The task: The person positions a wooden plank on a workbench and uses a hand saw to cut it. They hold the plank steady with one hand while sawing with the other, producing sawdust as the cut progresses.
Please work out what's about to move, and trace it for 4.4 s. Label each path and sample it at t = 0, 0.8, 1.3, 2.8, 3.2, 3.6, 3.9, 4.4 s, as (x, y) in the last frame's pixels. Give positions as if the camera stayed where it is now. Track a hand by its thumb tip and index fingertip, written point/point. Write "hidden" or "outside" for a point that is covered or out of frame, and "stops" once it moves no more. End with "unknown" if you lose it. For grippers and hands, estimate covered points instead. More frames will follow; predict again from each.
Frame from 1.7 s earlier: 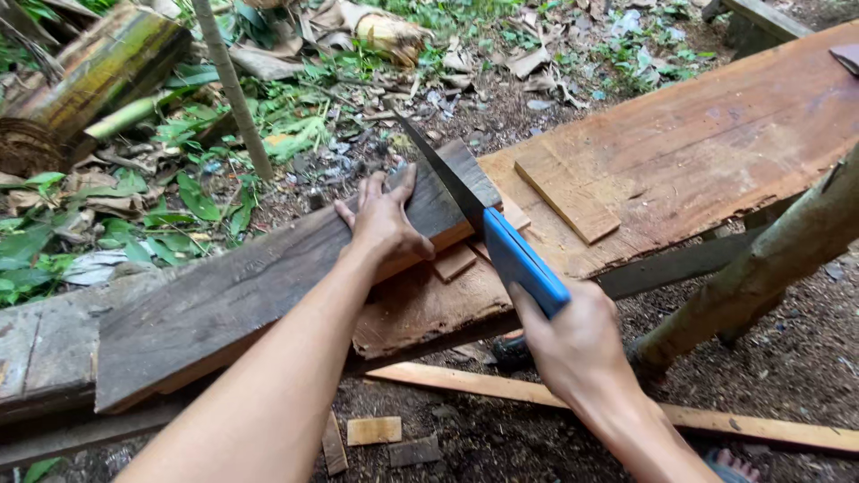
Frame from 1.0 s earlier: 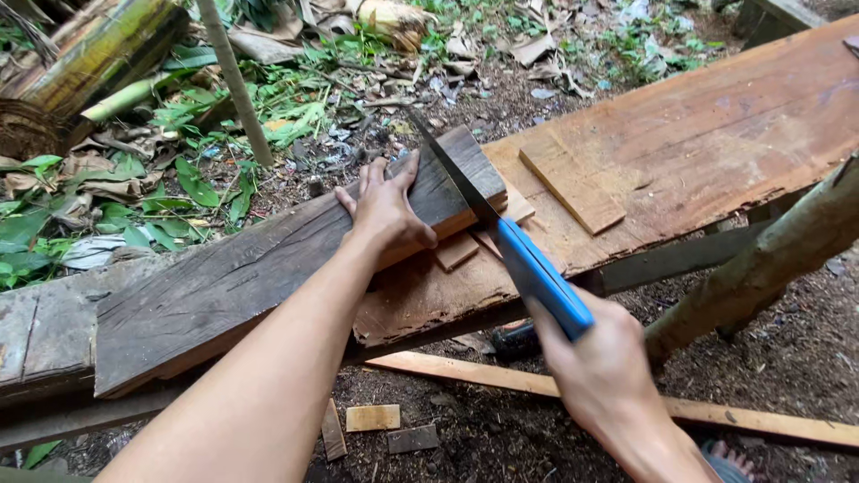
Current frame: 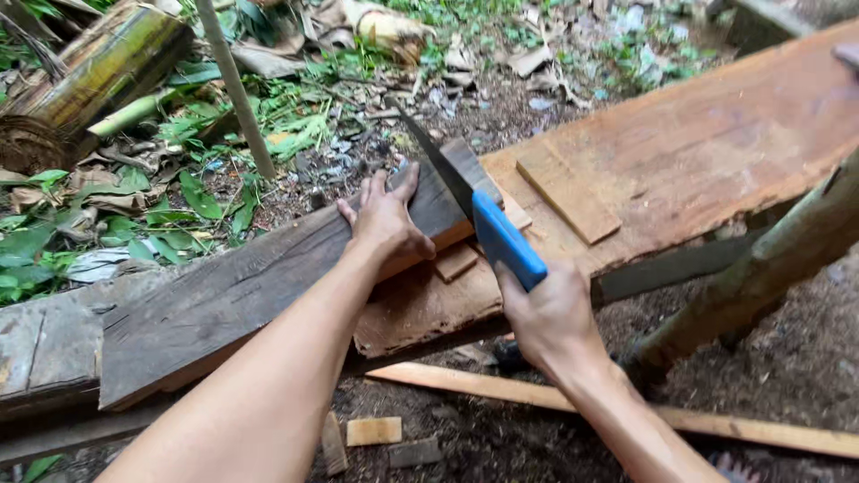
hand saw with blue handle: (472, 205) (482, 220) (473, 197) (499, 244) (460, 187) (511, 257) (469, 196) (476, 206)
right hand: (501, 272)/(511, 307) (517, 297)/(525, 314) (503, 266)/(508, 288) (537, 323)/(535, 326) (488, 255)/(496, 290) (546, 328)/(546, 341) (499, 263)/(508, 289) (507, 276)/(515, 307)

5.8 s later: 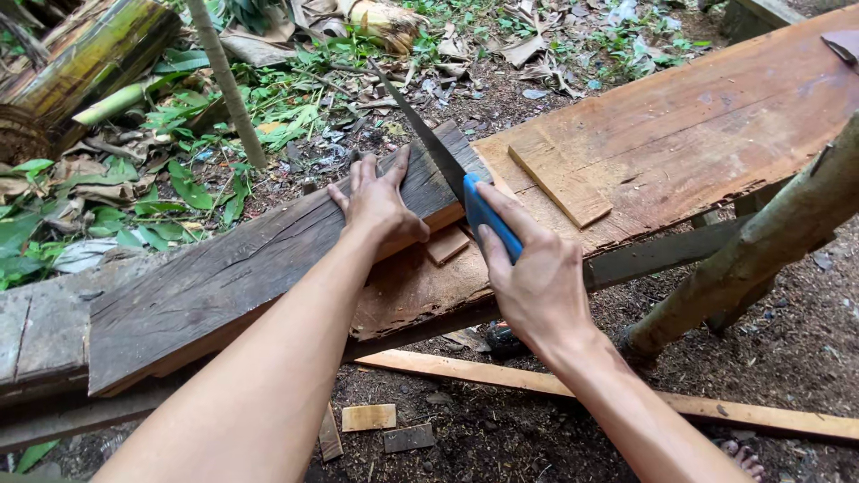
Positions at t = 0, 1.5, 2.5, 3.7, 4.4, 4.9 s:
hand saw with blue handle: (456, 180) (466, 184) (481, 200) (480, 200) (458, 174) (478, 209)
right hand: (485, 230)/(486, 180) (488, 239)/(488, 191) (508, 262)/(509, 203) (511, 262)/(512, 207) (484, 228)/(486, 174) (508, 268)/(512, 212)

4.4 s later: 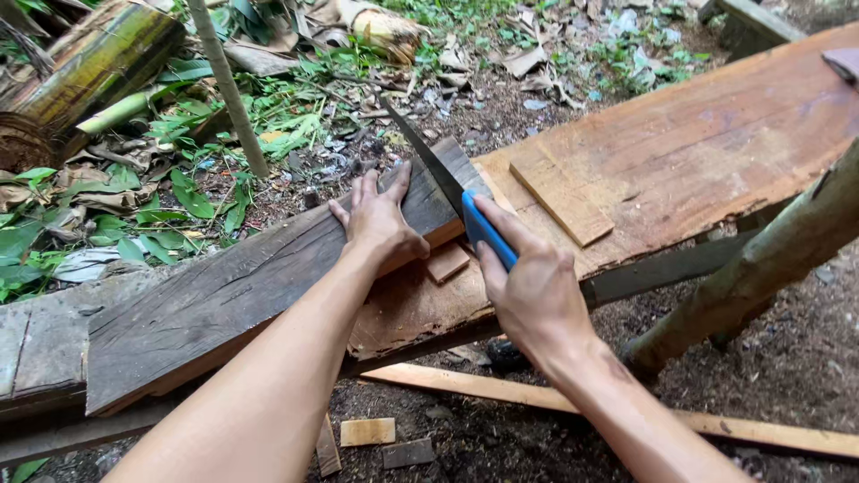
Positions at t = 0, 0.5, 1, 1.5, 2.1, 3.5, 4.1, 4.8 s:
hand saw with blue handle: (455, 195) (474, 228) (502, 272) (499, 271) (496, 263) (502, 262) (500, 265) (481, 244)
right hand: (481, 247)/(482, 194) (504, 286)/(508, 232) (545, 350)/(550, 287) (540, 354)/(549, 290) (540, 340)/(542, 276) (543, 341)/(548, 281) (542, 347)/(551, 286) (513, 310)/(517, 251)

